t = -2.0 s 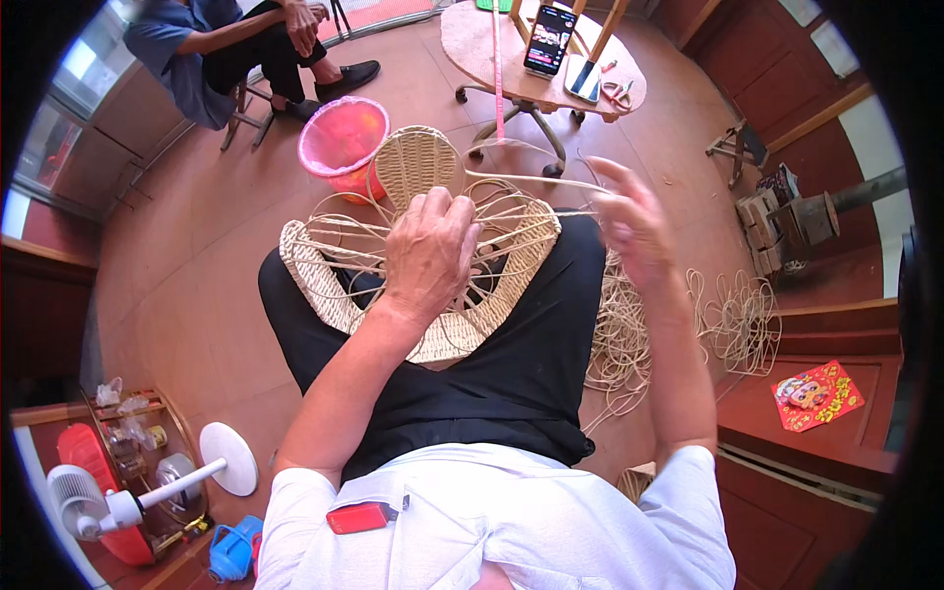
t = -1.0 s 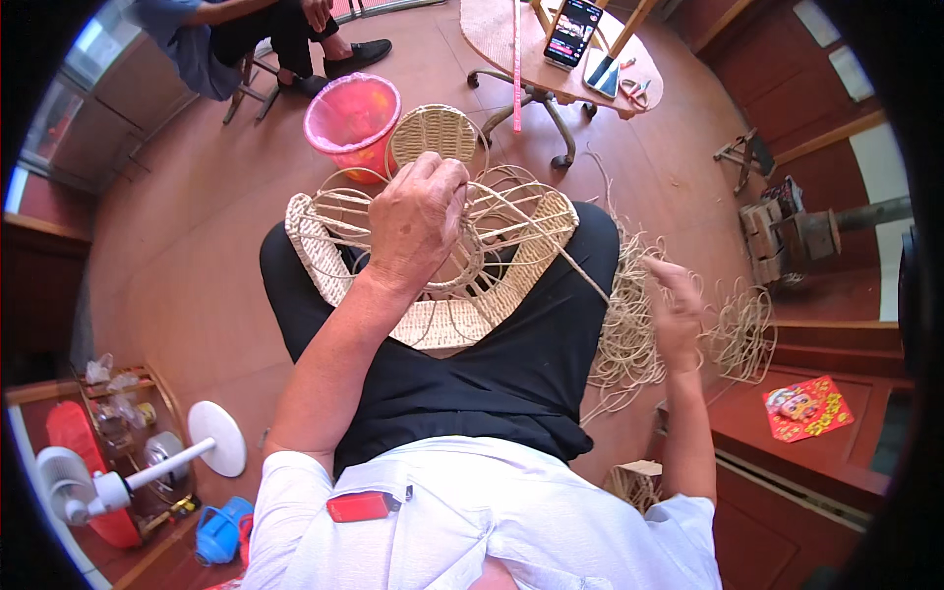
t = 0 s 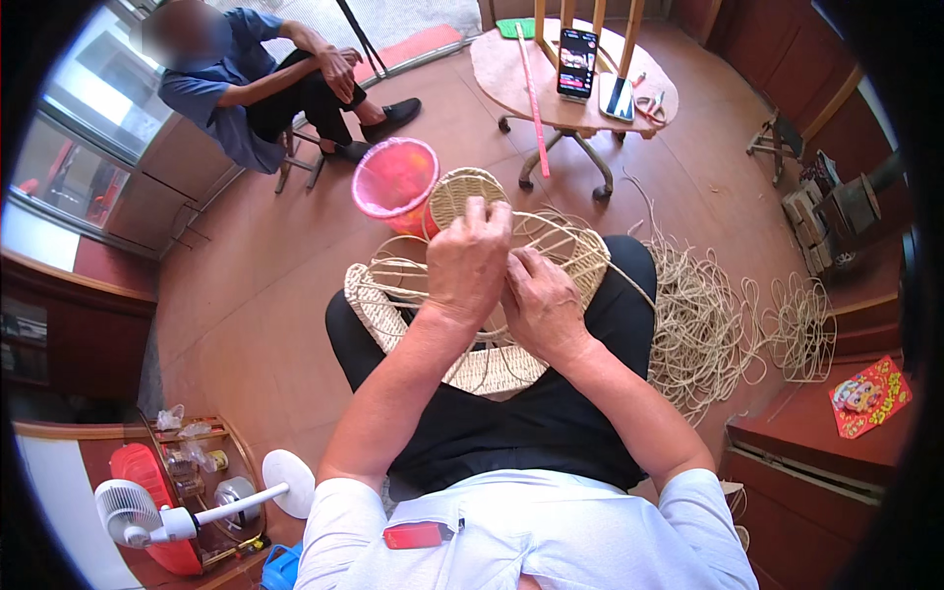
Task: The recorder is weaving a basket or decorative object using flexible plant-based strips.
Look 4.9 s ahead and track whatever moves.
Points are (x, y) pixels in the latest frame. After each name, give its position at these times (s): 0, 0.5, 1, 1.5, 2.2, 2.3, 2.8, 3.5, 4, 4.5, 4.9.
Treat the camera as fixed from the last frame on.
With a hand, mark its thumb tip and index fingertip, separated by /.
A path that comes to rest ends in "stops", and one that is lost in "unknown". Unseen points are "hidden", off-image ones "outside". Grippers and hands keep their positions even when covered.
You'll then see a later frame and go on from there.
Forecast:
partly woven wicker basket: (475, 295) (473, 299) (489, 265) (546, 259) (492, 306) (486, 305) (484, 304) (491, 308) (501, 299) (491, 298) (493, 295)
long wicker weaving strand: (583, 248) (564, 254) (589, 259) (617, 276) (554, 240) (548, 247) (517, 251) (566, 265) (568, 268) (559, 265) (573, 274)
left hand: (488, 231)/(490, 220) (468, 233)/(472, 217) (447, 230)/(459, 214) (463, 262)/(470, 244) (452, 260)/(459, 247) (438, 264)/(443, 251) (426, 235)/(432, 221) (495, 189)/(505, 181) (506, 185)/(513, 174) (486, 234)/(466, 220) (494, 242)/(481, 229)
right hand: (504, 284)/(501, 255) (477, 281)/(481, 271) (465, 263)/(478, 249) (450, 267)/(457, 243) (529, 286)/(535, 258) (532, 282)/(529, 256) (513, 296)/(492, 263) (509, 314)/(497, 255) (514, 314)/(503, 258) (511, 305)/(496, 261) (510, 306)/(498, 263)

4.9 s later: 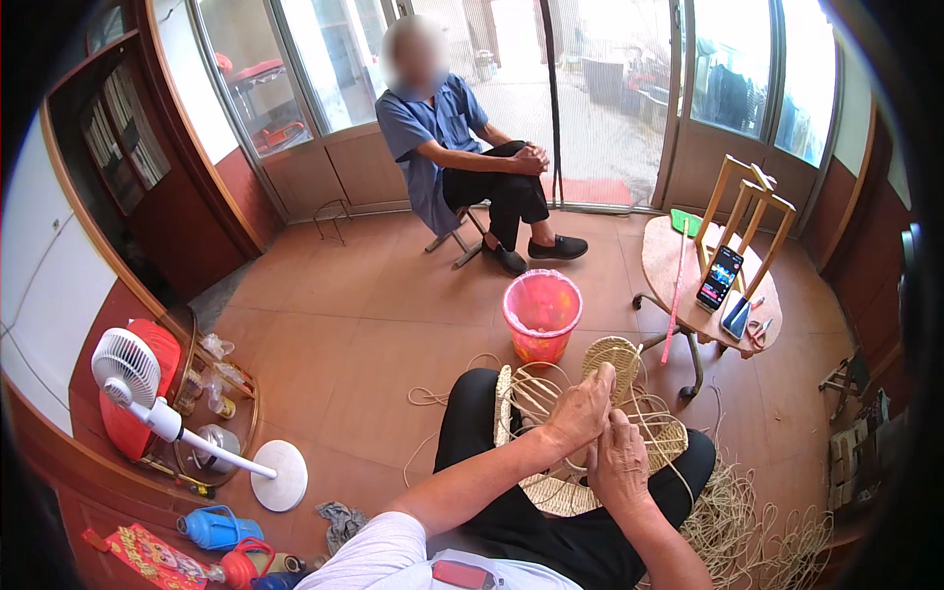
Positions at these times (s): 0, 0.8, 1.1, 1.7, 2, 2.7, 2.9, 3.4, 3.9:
long wicker weaving strand: (652, 442) (569, 400) (485, 385) (374, 404) (477, 415) (527, 414) (486, 416) (418, 436) (419, 441)
left hand: (608, 395)/(605, 382) (539, 406)/(547, 373) (398, 370)/(396, 344) (204, 380)/(203, 386) (412, 400)/(413, 391) (489, 412)/(481, 402) (452, 413)/(443, 405) (356, 406)/(351, 403) (507, 424)/(507, 418)
right hand: (592, 449)/(604, 412) (588, 417)/(591, 408) (579, 414)/(587, 412) (572, 411)/(581, 416) (576, 412)/(581, 408) (577, 410)/(585, 399) (579, 410)/(586, 397) (576, 405)/(568, 354) (574, 390)/(585, 349)

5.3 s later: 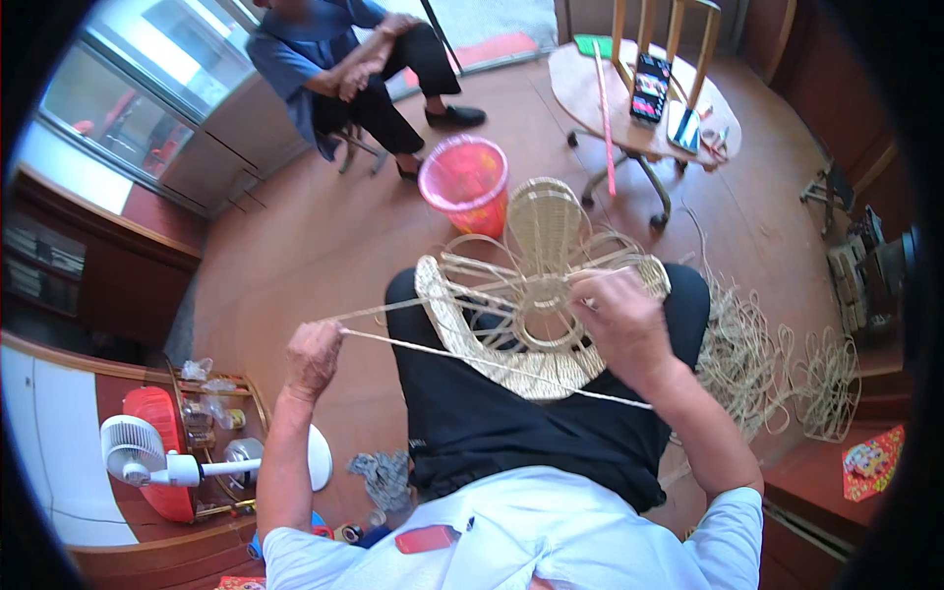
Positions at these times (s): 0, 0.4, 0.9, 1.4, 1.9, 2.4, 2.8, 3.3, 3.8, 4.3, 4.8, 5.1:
long wicker weaving strand: (428, 350) (396, 344) (303, 333) (471, 331) (562, 266) (498, 178) (520, 213) (537, 207) (541, 198) (539, 202) (549, 209) (543, 212)
left hand: (344, 331)/(336, 332) (319, 343)/(312, 346) (225, 376)/(220, 375) (458, 342)/(457, 336) (525, 291)/(534, 273) (546, 263)/(542, 255) (544, 275)/(544, 268) (548, 273)/(545, 267) stops
right hand: (575, 306)/(581, 296) (520, 281)/(528, 274) (519, 265)/(519, 235) (515, 252)/(517, 207) (592, 263)/(587, 251) (612, 207)/(622, 180) (570, 242)/(547, 187) (565, 217)/(563, 169) (568, 206)/(565, 174) (568, 198)/(567, 184) (575, 197)/(564, 176) (574, 196)/(565, 186)

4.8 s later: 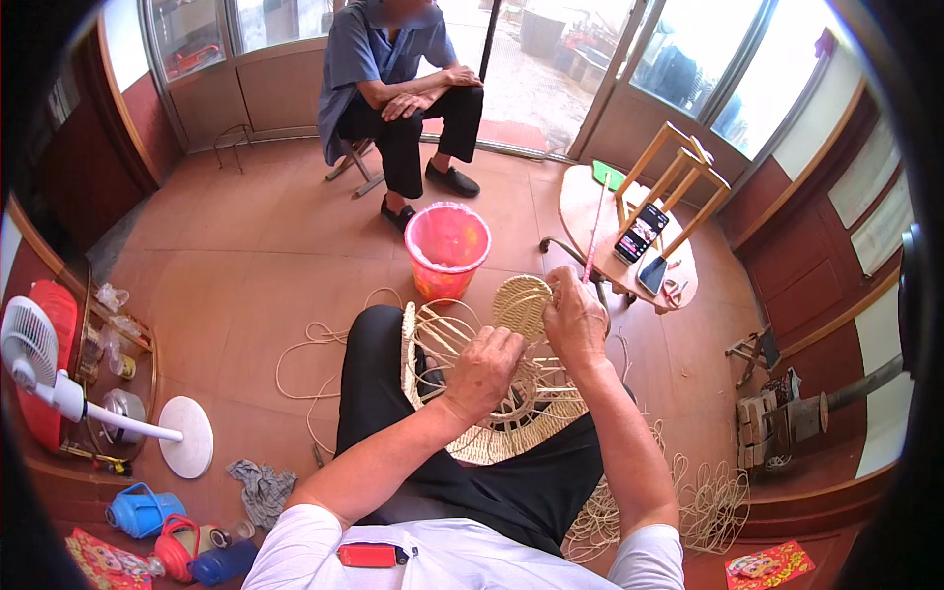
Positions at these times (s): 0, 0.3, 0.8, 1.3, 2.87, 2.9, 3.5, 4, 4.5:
long wicker weaving strand: (531, 302) (528, 303) (539, 308) (622, 372) (557, 348) (557, 345) (580, 333) (646, 448) (580, 405)
left hand: (517, 354)/(517, 350) (518, 356)/(518, 348) (518, 355)/(519, 346) (533, 373)/(542, 359) (539, 377)/(532, 369) (538, 378)/(530, 370) (542, 372)/(548, 357) (546, 374)/(554, 360) (532, 348)/(532, 345)
right hand: (556, 300)/(555, 280) (558, 300)/(556, 289) (573, 321)/(574, 314) (686, 391)/(695, 378) (563, 378)/(570, 350) (561, 372)/(568, 344) (579, 366)/(585, 349) (740, 491)/(739, 492) (692, 471)/(695, 461)

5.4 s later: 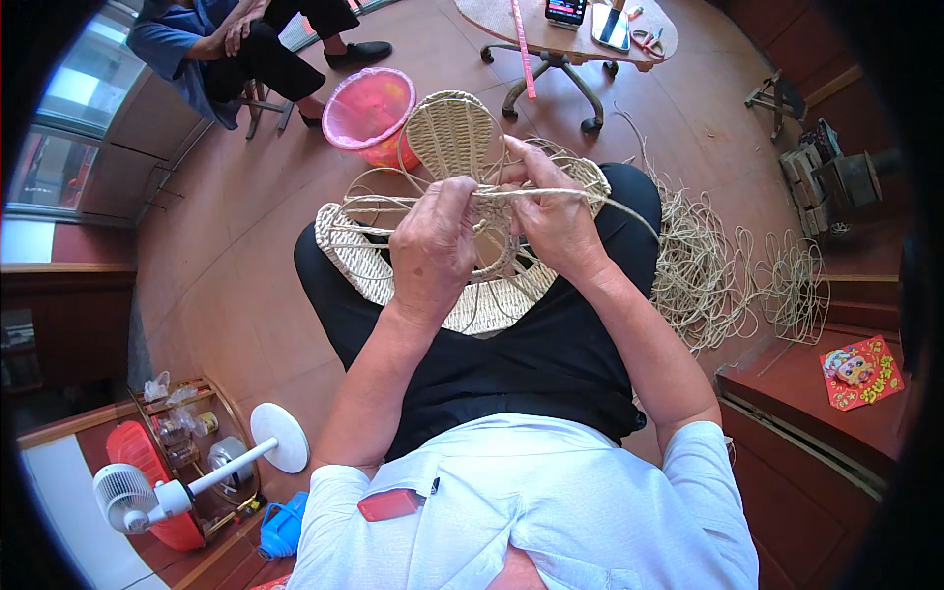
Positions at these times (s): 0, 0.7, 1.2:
long wicker weaving strand: (568, 192) (554, 130) (566, 137)
left hand: (472, 196)/(471, 184) (469, 149)/(465, 150) (494, 153)/(492, 149)
right hand: (507, 186)/(504, 141) (492, 182)/(499, 154) (489, 167)/(490, 125)

